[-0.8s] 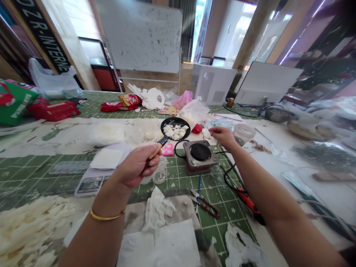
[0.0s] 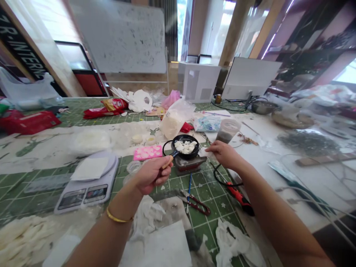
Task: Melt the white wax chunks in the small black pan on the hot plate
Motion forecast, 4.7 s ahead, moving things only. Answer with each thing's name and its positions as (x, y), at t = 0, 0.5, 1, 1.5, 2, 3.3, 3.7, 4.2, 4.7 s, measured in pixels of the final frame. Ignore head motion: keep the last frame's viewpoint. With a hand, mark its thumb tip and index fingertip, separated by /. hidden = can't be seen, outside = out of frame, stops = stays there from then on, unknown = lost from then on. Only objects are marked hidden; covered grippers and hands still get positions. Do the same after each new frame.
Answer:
crumpled white tissue: (208, 153) (219, 170) (205, 166) (178, 198) (193, 184) (193, 214) stops
left hand: (171, 157)/(171, 166) (169, 153)/(179, 170) (155, 147)/(174, 152) (170, 182)/(196, 186) (177, 196)/(209, 191) (151, 208)/(150, 187) (151, 226)/(155, 204) (180, 232)/(187, 216) (172, 212)/(177, 206)
right hand: (213, 152)/(205, 151) (222, 165)/(217, 162) (205, 160)/(201, 159) (190, 206)/(181, 189) (204, 171)/(209, 189) (189, 232)/(182, 200) (250, 184)/(251, 179) (260, 177)/(254, 179) (256, 177)/(251, 178)

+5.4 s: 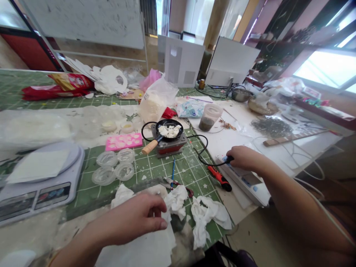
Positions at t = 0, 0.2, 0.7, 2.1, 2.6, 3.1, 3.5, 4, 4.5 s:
left hand: (167, 220)/(168, 216) (167, 221)/(171, 210) (166, 210)/(167, 210) (166, 197)/(161, 204) stops

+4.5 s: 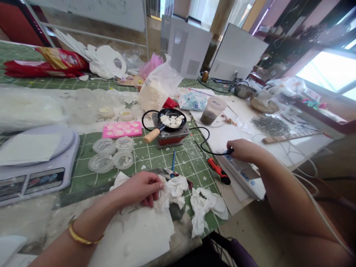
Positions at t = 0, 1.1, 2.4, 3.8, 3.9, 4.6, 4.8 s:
crumpled white tissue: (176, 190) (176, 190) (176, 190) (176, 190) (179, 193) (172, 181) (171, 194)
thin blue stirring tool: (173, 162) (173, 162) (173, 162) hidden hidden (186, 170) (182, 173)
left hand: (166, 184)/(160, 192) (166, 185)/(160, 193) (165, 153)/(160, 132) (166, 214)/(171, 197) (167, 203)/(167, 205) (172, 183)/(170, 189) (176, 185)/(173, 181)
right hand: (233, 153)/(229, 152) (232, 157)/(227, 152) (188, 149)/(197, 126) (183, 169)/(181, 170) (192, 169)/(189, 170) (182, 180)/(181, 175) (181, 173)/(177, 173)

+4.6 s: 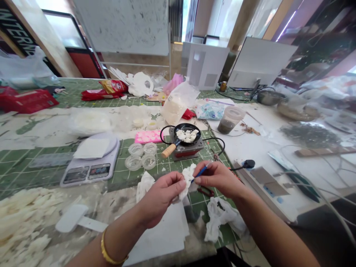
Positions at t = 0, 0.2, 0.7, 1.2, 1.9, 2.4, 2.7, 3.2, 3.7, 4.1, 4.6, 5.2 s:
crumpled white tissue: (187, 180) (187, 191) (183, 216) (189, 212) hidden hidden hidden hidden hidden hidden hidden hidden
thin blue stirring tool: (200, 173) (196, 176) (219, 160) (209, 125) (202, 124) (201, 123) (201, 122) (198, 126) (198, 128) (197, 125) (197, 127) (198, 128)
white wax chunks: (187, 136) (187, 136) (187, 136) (187, 136) (183, 128) (184, 127) (184, 127) (183, 129) stops
left hand: (187, 181)/(185, 187) (191, 184)/(188, 181) (185, 209)/(186, 216) unknown
right hand: (197, 181)/(195, 177) (196, 174)/(192, 175) (228, 147)/(224, 154) (214, 119)/(210, 124) (205, 120)/(203, 124) (204, 119)/(201, 122) (203, 120)/(200, 123) (201, 122)/(199, 126) (201, 123)/(198, 127) stops

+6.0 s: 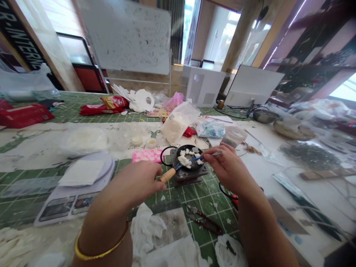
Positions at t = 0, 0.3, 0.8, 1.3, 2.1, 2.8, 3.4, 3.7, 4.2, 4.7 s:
thin blue stirring tool: (204, 157) (204, 157) (203, 152) (210, 156) (211, 152) (200, 156) (199, 152) (202, 158) (208, 151) (204, 154)
right hand: (206, 153)/(201, 157) (207, 153)/(203, 157) (207, 153)/(204, 156) (216, 152)/(214, 157) (215, 151)/(213, 155) (206, 154)/(202, 156) (204, 153)/(199, 152) (208, 155)/(204, 160) (210, 152)/(207, 154) (206, 152)/(203, 156)

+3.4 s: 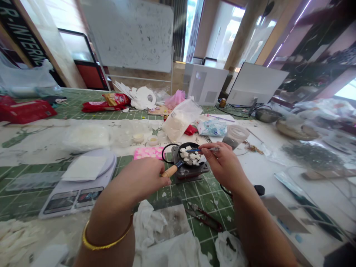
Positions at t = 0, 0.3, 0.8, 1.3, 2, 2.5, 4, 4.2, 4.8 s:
thin blue stirring tool: (201, 150) (205, 156) (210, 149) (206, 152) (206, 151) (204, 153) (203, 155) (207, 151) (203, 153)
right hand: (207, 150)/(201, 150) (211, 153)/(206, 157) (213, 149)/(209, 151) (209, 149)/(205, 153) stops

